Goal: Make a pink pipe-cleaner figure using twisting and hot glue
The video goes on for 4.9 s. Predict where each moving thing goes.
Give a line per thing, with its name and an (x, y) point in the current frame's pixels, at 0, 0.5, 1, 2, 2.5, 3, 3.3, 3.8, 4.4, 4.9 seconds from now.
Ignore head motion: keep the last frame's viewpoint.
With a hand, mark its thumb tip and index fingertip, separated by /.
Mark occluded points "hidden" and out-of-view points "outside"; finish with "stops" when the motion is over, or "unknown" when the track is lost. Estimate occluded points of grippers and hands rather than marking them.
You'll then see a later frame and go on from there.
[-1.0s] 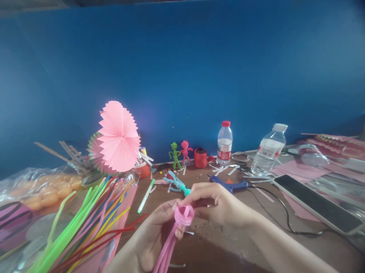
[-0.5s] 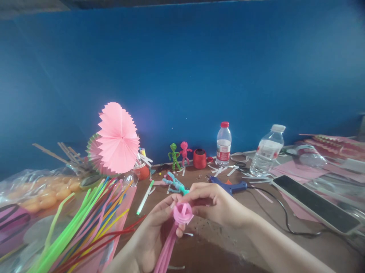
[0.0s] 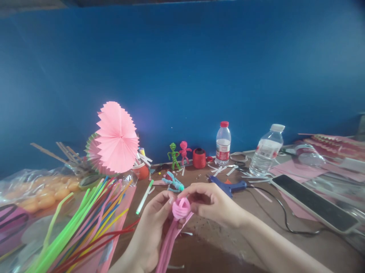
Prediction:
pink pipe-cleaner bundle with coiled head: (181, 210) (180, 202) (179, 205) (176, 208) (177, 231) (190, 248) (192, 245) (190, 233) (178, 214) (177, 212)
left hand: (177, 198)/(176, 205) (180, 199)/(179, 199) (175, 202)/(177, 199) (172, 205)/(177, 200) (175, 257)/(175, 224) (191, 267)/(189, 244) (190, 254)/(192, 239) (184, 235)/(190, 230) (177, 221)/(186, 210) (173, 218)/(181, 213)
right hand: (192, 209)/(178, 201) (191, 204)/(179, 196) (183, 205)/(177, 198) (186, 207)/(190, 200) (203, 225)/(198, 219) (205, 220)/(209, 225) (204, 213)/(208, 222) (206, 209)/(209, 223) (191, 206)/(189, 216) (190, 209)/(186, 218)

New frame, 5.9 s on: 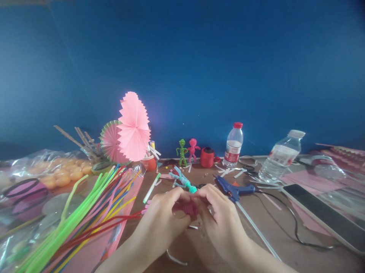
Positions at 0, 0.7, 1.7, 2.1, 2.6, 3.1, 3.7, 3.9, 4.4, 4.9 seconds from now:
pink pipe-cleaner bundle with coiled head: (188, 207) (187, 197) (184, 195) (185, 193) (185, 195) (187, 198) (188, 194) (189, 192) (189, 195) (193, 203)
left hand: (185, 215)/(195, 210) (187, 200)/(187, 199) (183, 198)/(188, 190) (189, 198)/(187, 189) (192, 201)/(189, 190) (190, 193)/(185, 194) (191, 194)/(187, 179) (192, 193)/(187, 185) (193, 199)/(190, 189) (190, 211)/(197, 195)
right hand: (199, 198)/(196, 210) (195, 203)/(192, 206) (197, 204)/(184, 203) (198, 200)/(191, 195) (204, 200)/(190, 197) (200, 201)/(190, 201) (198, 197)/(190, 199) (199, 196)/(190, 196) (200, 198)/(193, 196) (201, 188)/(196, 194)

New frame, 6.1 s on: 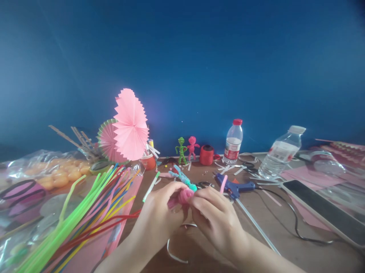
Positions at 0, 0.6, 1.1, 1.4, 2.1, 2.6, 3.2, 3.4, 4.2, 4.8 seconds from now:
pink pipe-cleaner bundle with coiled head: (185, 197) (186, 196) (187, 194) (187, 195) (186, 195) (187, 195) (187, 197) (189, 196) stops
left hand: (187, 198)/(191, 200) (194, 200)/(189, 187) (193, 199)/(187, 193) (192, 197)/(185, 194) (189, 192)/(185, 187) (188, 192)/(183, 190) (186, 190)/(187, 189) (187, 191)/(189, 192) (193, 199)/(188, 188) (192, 196)/(187, 190)
right hand: (195, 206)/(187, 206) (199, 201)/(190, 201) (199, 198)/(192, 201) (198, 200)/(192, 202) (199, 195)/(189, 195) (195, 196)/(190, 196) (193, 205)/(189, 192) (194, 203)/(189, 192) (202, 195)/(197, 192) (201, 201)/(195, 195)

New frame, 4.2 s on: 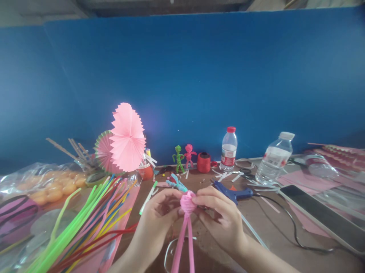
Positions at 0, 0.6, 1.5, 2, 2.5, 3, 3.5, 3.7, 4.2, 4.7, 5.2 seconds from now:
pink pipe-cleaner bundle with coiled head: (188, 203) (186, 205) (186, 206) (185, 204) (187, 217) (199, 235) (191, 216) (191, 215) (194, 220) (192, 213) (189, 210)
left hand: (189, 210)/(183, 199) (187, 207)/(183, 201) (189, 208)/(182, 204) (184, 204)/(180, 201) (183, 217)/(179, 214) (195, 238)/(203, 249) (193, 214)/(193, 219) (193, 214)/(192, 221) (195, 225)/(197, 233) (188, 233)/(198, 227) (185, 228)/(199, 219)
right hand: (198, 206)/(192, 203) (196, 212)/(190, 207) (198, 206)/(192, 208) (198, 203)/(197, 202) (198, 215)/(200, 216) (202, 218)/(207, 229) (198, 206)/(201, 212) (198, 206)/(200, 212) (199, 206)/(204, 217) (204, 207)/(200, 214) (200, 207)/(195, 216)

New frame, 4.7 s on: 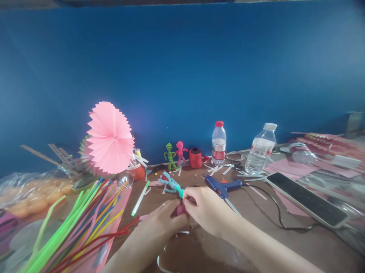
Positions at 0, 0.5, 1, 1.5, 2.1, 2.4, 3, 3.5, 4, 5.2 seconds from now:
pink pipe-cleaner bundle with coiled head: (181, 210) (178, 207) (175, 207) (173, 205) (172, 204) (171, 204) (170, 203) (167, 206) (173, 214) (174, 210)
left hand: (177, 230)/(188, 223) (175, 225)/(188, 215) (172, 209)/(174, 209) (176, 211)/(175, 199) (178, 206)/(175, 198) (178, 206)/(178, 199) (172, 198)/(174, 195) (169, 205)/(167, 198) (177, 220)/(175, 212) (177, 218)/(179, 203)
right hand: (193, 203)/(190, 210) (189, 203)/(184, 213) (183, 205)/(180, 213) (183, 205)/(174, 207) (180, 207)/(169, 207) (182, 201)/(171, 204) (184, 200)/(175, 205) (178, 202)/(176, 201) (187, 210)/(189, 215) (186, 206)/(183, 217)

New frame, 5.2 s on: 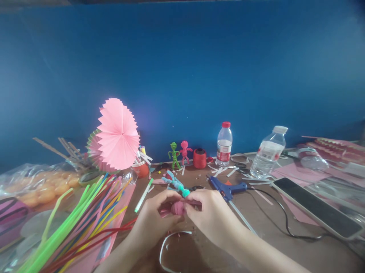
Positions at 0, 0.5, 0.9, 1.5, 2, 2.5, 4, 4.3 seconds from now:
left hand: (181, 216)/(183, 202) (177, 216)/(185, 204) (176, 213)/(181, 205) (176, 214)/(178, 200) (180, 213)/(175, 200) (176, 214)/(178, 202) (177, 206)/(171, 200) (179, 206)/(173, 201)
right hand: (191, 205)/(188, 216) (189, 205)/(179, 207) (187, 200)/(178, 207) (179, 204)/(174, 202) (180, 209)/(174, 205) (183, 207)/(170, 199) (194, 198)/(180, 202) (188, 204)/(181, 209)

